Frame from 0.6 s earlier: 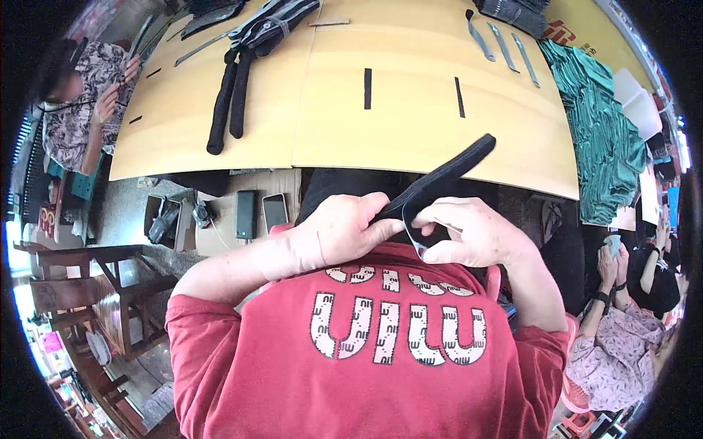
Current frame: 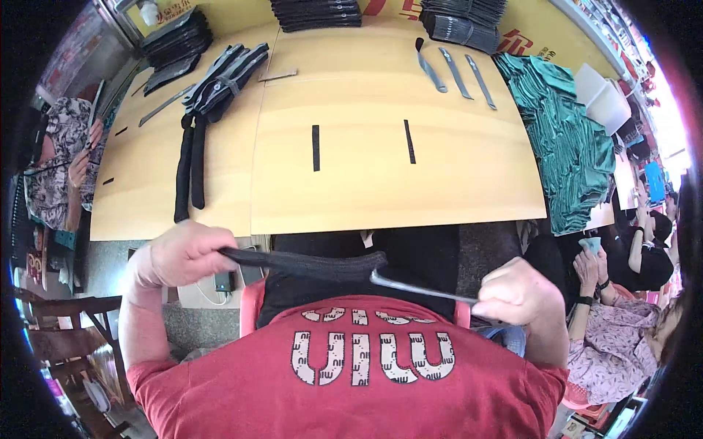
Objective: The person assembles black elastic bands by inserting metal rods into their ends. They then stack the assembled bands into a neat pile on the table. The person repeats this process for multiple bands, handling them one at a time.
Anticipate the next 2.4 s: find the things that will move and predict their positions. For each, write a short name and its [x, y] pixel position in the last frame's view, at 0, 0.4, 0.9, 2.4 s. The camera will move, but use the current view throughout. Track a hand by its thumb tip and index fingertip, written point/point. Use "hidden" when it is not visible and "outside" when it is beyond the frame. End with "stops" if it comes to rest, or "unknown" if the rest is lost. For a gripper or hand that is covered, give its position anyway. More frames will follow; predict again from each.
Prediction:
black elastic band: [299, 264] [231, 113] [255, 137] [218, 259]
flat gray strip: [428, 292] [403, 47] [381, 60] [381, 60]
thin pale rod: hidden [431, 78] [418, 80] [317, 272]
left hand: [232, 267]/[229, 260] [210, 148]/[241, 153] [279, 169]/[291, 153] [291, 267]/[288, 238]
right hand: [477, 314]/[491, 312] [407, 61]/[400, 58] [388, 53]/[404, 62] [329, 282]/[308, 252]

